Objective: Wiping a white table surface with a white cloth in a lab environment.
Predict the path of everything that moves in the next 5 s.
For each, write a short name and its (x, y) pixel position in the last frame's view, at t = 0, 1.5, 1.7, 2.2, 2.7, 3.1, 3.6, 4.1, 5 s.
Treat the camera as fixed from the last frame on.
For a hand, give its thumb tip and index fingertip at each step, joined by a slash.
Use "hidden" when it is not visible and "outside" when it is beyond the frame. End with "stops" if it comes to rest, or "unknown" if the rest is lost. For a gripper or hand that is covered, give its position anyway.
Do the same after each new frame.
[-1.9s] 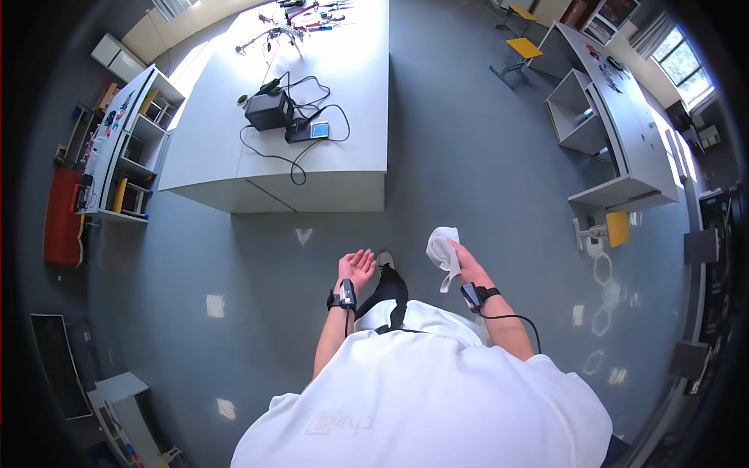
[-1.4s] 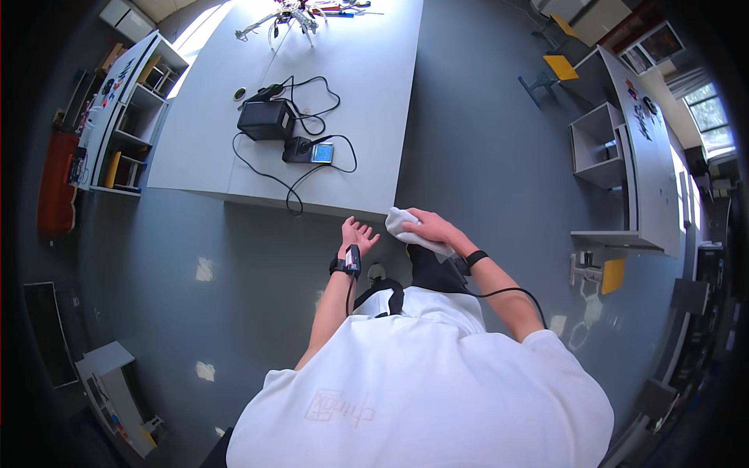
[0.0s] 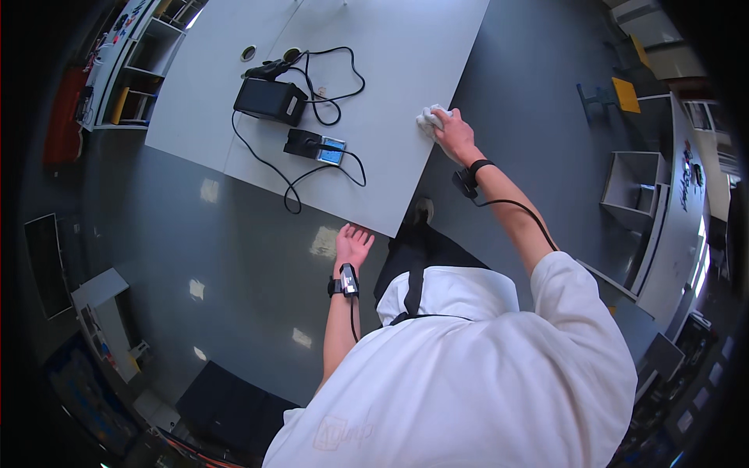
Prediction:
white cloth: (428, 119) (398, 188) (391, 209) (451, 119) (403, 138) (363, 216) (408, 139) (433, 61) (386, 201)
right hand: (435, 130)/(432, 114) (404, 200)/(398, 184) (400, 221)/(392, 207) (454, 119)/(455, 108) (405, 154)/(402, 139) (363, 234)/(352, 223) (410, 153)/(401, 141) (429, 78)/(428, 63) (394, 215)/(380, 210)

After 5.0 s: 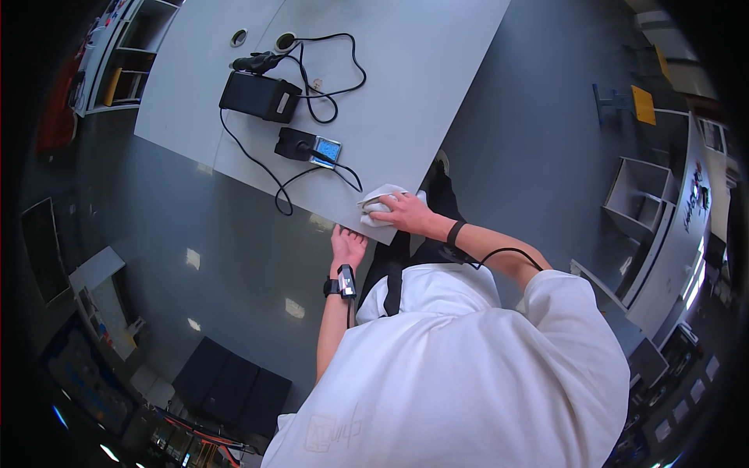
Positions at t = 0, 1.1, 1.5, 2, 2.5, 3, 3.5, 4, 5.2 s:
white cloth: (382, 204) (455, 49) (397, 134) (415, 106) (468, 21) outside outside (420, 60) (419, 120)
left hand: (338, 221)/(355, 217) (362, 220)/(355, 221) (375, 195)/(361, 211) (385, 198)/(376, 194) (378, 193)/(375, 216) (387, 137)/(381, 168) (399, 114)/(389, 141) (409, 120)/(400, 140) (403, 153)/(397, 164)
right hand: (389, 218)/(375, 214) (450, 65)/(448, 47) (401, 147)/(387, 140) (422, 118)/(407, 110) (471, 35)/(466, 21) outside outside (424, 70)/(412, 66) (429, 129)/(414, 129)

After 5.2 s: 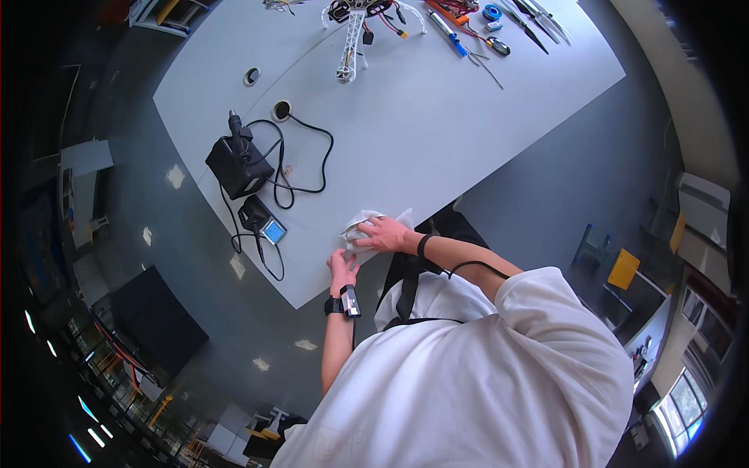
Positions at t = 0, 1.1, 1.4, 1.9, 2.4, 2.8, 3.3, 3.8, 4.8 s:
white cloth: (366, 230) (355, 189) (387, 223) (443, 120) (408, 127) (331, 181) (342, 258) (403, 129) (341, 216)
black power cable: (305, 190) (305, 190) (305, 190) (305, 190) (306, 156) (312, 171) stops
left hand: (342, 249)/(338, 249) (332, 236)/(333, 230) (315, 214)/(317, 208) (306, 195)/(312, 195) (295, 158)/(303, 159) (294, 212)/(302, 206) (336, 277)/(361, 279) (333, 272)/(360, 267) (332, 271)/(357, 261)
right hand: (370, 242)/(357, 238) (363, 205)/(349, 192) (400, 236)/(381, 233) (440, 135)/(437, 118) (405, 143)/(400, 125) (336, 196)/(324, 185) (353, 269)/(340, 270) (404, 146)/(399, 129) (347, 230)/(331, 220)

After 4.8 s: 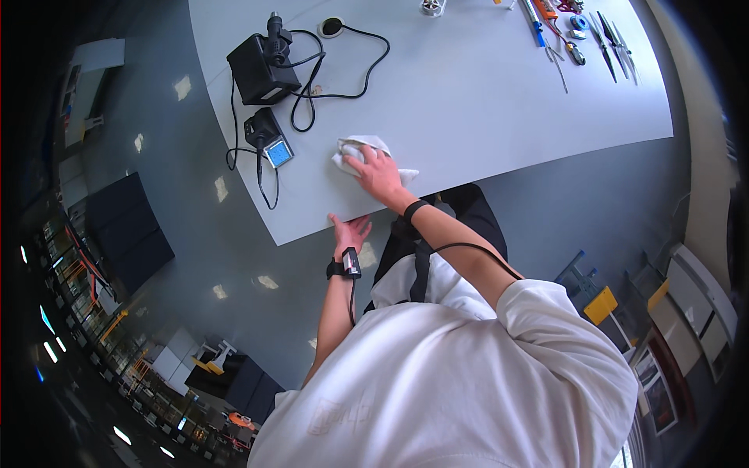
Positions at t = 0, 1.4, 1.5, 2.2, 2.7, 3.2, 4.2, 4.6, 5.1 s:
white cloth: (363, 154) (511, 108) (485, 108) (422, 148) (422, 148) (414, 131) (442, 106) (369, 145) (542, 106)
left hand: (328, 212)/(356, 209) (350, 170)/(368, 163) (333, 167)/(353, 154) (323, 131)/(352, 114) (323, 109)/(349, 94) (327, 143)/(348, 125) (330, 183)/(339, 174) (314, 213)/(317, 206) (321, 214)/(323, 213)
right hand: (361, 172)/(348, 156) (493, 117)/(504, 100) (466, 121)/(473, 101) (367, 185)/(385, 200) (378, 172)/(376, 194) (393, 158)/(399, 151) (428, 119)/(430, 106) (363, 165)/(354, 154) (524, 109)/(532, 99)

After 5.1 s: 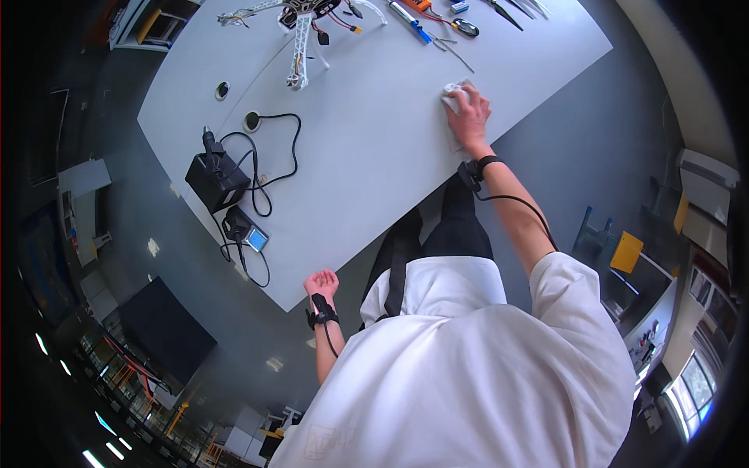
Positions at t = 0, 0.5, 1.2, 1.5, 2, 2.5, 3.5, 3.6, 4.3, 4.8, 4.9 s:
white cloth: (459, 98) (433, 95) (389, 91) (438, 103) (537, 111) (483, 93) (389, 195) (390, 198) (334, 143) (379, 197) (407, 165)
left hand: (314, 275)/(316, 273) (333, 258)/(347, 256) (334, 259)/(347, 258) (337, 250)/(346, 249) (335, 251)/(340, 250) (346, 245)/(357, 246) (355, 248)/(371, 244) (355, 248)/(372, 244) (355, 261)/(366, 249) (342, 261)/(355, 251) (343, 256)/(357, 246)
right hand: (446, 110)/(448, 96) (424, 111)/(424, 95) (384, 107)/(381, 94) (436, 76)/(435, 72) (544, 90)/(541, 89) (470, 114)/(469, 95) (394, 212)/(378, 206) (395, 219)/(379, 214) (322, 154)/(310, 145) (386, 216)/(373, 209) (409, 189)/(397, 177)

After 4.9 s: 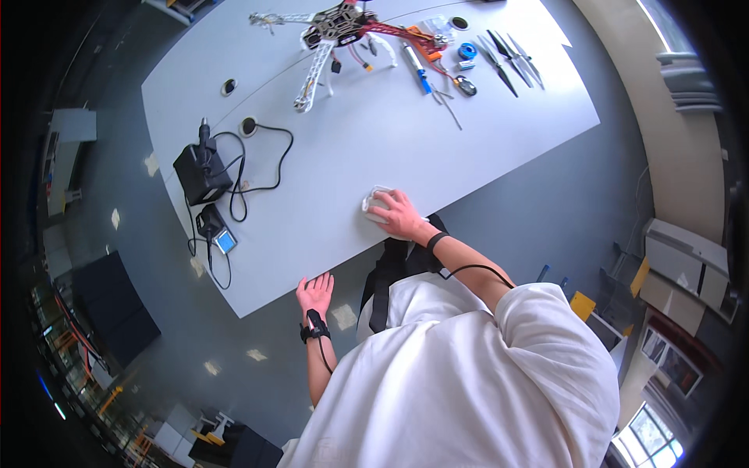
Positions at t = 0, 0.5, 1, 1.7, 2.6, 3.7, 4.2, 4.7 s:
white cloth: (380, 202) (502, 144) (457, 156) (525, 128) (450, 162) (579, 112) (541, 108) (483, 141)
left hand: (303, 276)/(318, 270) (332, 247)/(348, 244) (399, 208)/(409, 208) (407, 206)/(420, 206) (411, 206)/(424, 209) (450, 182)/(459, 184) (468, 180)/(473, 187) (457, 193)/(472, 190)
right hand: (378, 225)/(368, 212) (493, 154)/(497, 140) (448, 174)/(449, 157) (518, 139)/(523, 125) (447, 180)/(444, 165) (572, 116)/(576, 105) (535, 121)/(537, 107) (481, 157)/(479, 147)

